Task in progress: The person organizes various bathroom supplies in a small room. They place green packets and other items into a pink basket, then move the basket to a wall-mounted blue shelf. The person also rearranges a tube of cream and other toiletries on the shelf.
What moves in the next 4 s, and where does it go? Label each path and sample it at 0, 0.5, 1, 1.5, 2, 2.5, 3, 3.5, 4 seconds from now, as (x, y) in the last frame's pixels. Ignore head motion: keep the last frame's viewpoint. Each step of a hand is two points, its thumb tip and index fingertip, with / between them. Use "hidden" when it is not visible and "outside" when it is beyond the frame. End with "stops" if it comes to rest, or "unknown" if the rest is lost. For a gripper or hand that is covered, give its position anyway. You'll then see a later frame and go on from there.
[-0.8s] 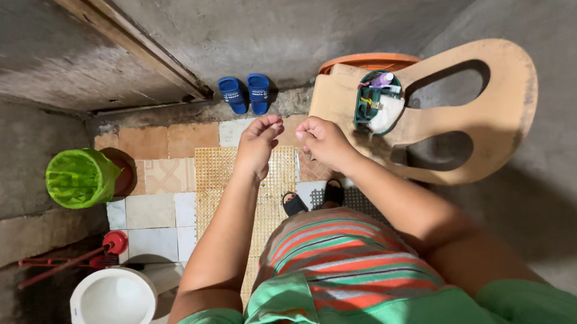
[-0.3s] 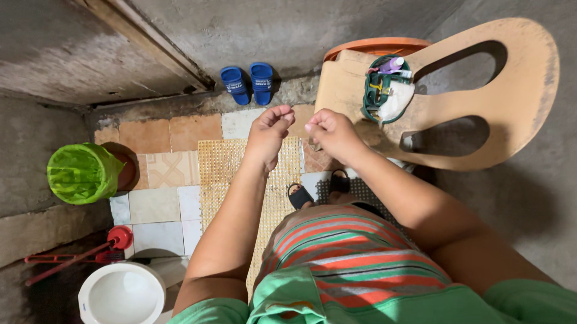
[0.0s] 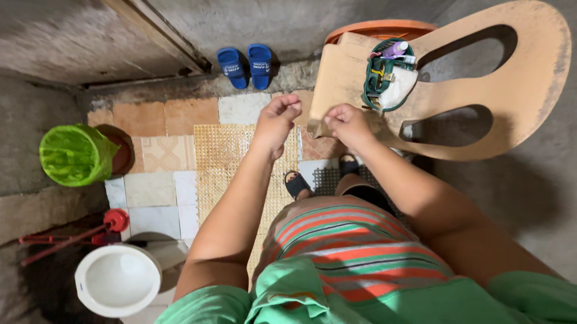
small metal nail clipper: (318, 131) (344, 125) (340, 115) (335, 104) (329, 90) (296, 116) (283, 130) (280, 132) (295, 102)
yellow razor: (380, 74) (380, 74) (380, 74) (380, 74) (380, 74) (380, 74) (371, 73) (362, 71) (354, 70)
left hand: (300, 107)/(300, 100) (321, 118)/(320, 112) (310, 134)/(308, 129) (315, 136)/(313, 132) (336, 114)/(322, 93) (310, 118)/(307, 115) (299, 127)/(297, 126) (296, 128)/(295, 127) (312, 107)/(312, 103)
right hand: (326, 120)/(328, 118) (343, 127)/(345, 119) (356, 120)/(355, 112) (347, 110)/(348, 101) (333, 97)/(330, 85) (307, 101)/(307, 96) (358, 98)/(356, 94) (359, 95)/(360, 96) (367, 61)/(363, 63)

